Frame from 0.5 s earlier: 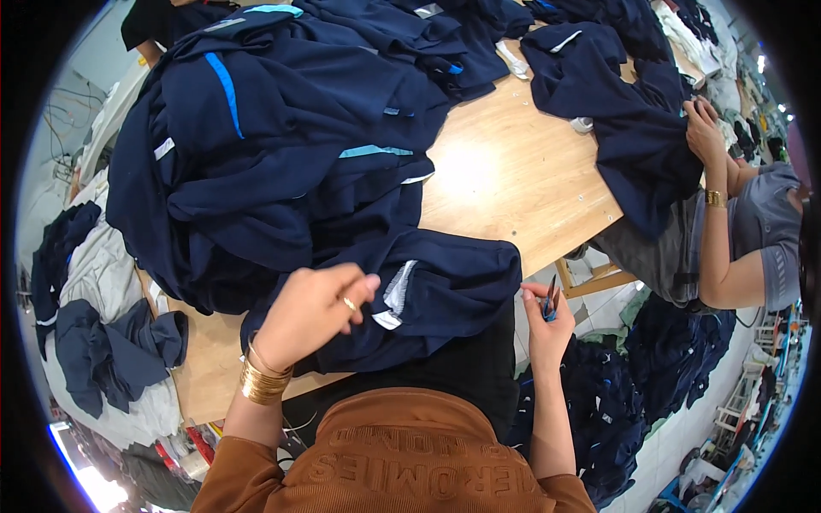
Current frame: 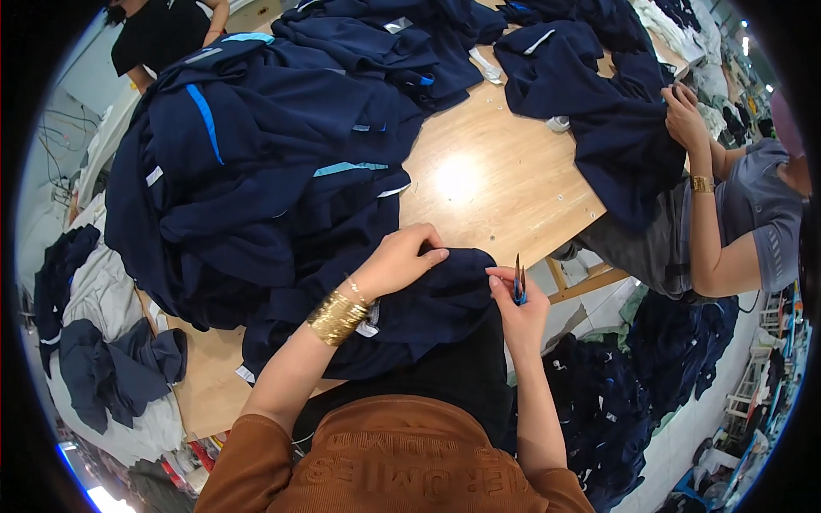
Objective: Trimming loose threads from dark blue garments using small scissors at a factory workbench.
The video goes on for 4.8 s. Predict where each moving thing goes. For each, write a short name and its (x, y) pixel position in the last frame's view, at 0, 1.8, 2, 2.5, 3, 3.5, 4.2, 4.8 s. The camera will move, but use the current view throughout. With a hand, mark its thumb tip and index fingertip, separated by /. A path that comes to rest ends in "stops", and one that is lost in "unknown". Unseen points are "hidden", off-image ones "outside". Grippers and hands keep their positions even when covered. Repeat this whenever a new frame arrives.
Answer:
blue-handled thread snips: (520, 282) (487, 298) (487, 300) (486, 300) (482, 303) stops
left hand: (442, 259)/(433, 252) (449, 282)/(439, 259) (448, 283)/(438, 258) (449, 285)/(436, 261) (450, 286)/(440, 262) (442, 281)/(432, 257) stops
right hand: (493, 276)/(492, 269) (470, 305)/(484, 292) (469, 307)/(487, 295) (468, 306)/(489, 295) (464, 307)/(486, 296) (463, 306)/(486, 295) (466, 308)/(484, 294) (461, 313)/(484, 297)

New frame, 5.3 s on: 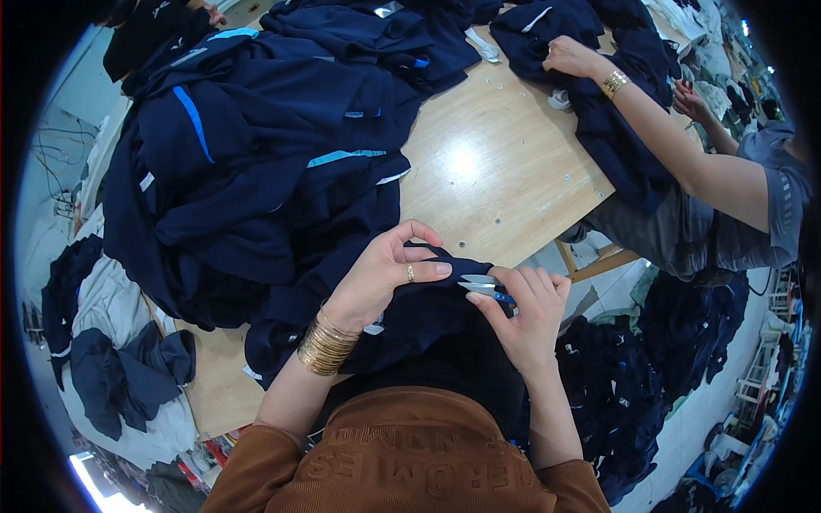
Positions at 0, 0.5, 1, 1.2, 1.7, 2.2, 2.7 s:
blue-handled thread snips: (488, 287) (476, 286) (535, 279) (538, 282) (524, 285) (530, 314) (550, 294)
right hand: (474, 294)/(495, 279) (462, 294)/(486, 276) (496, 283)/(498, 285) (505, 281)/(502, 288) (491, 277)/(497, 271) (498, 282)/(507, 278) (524, 280)/(533, 266)

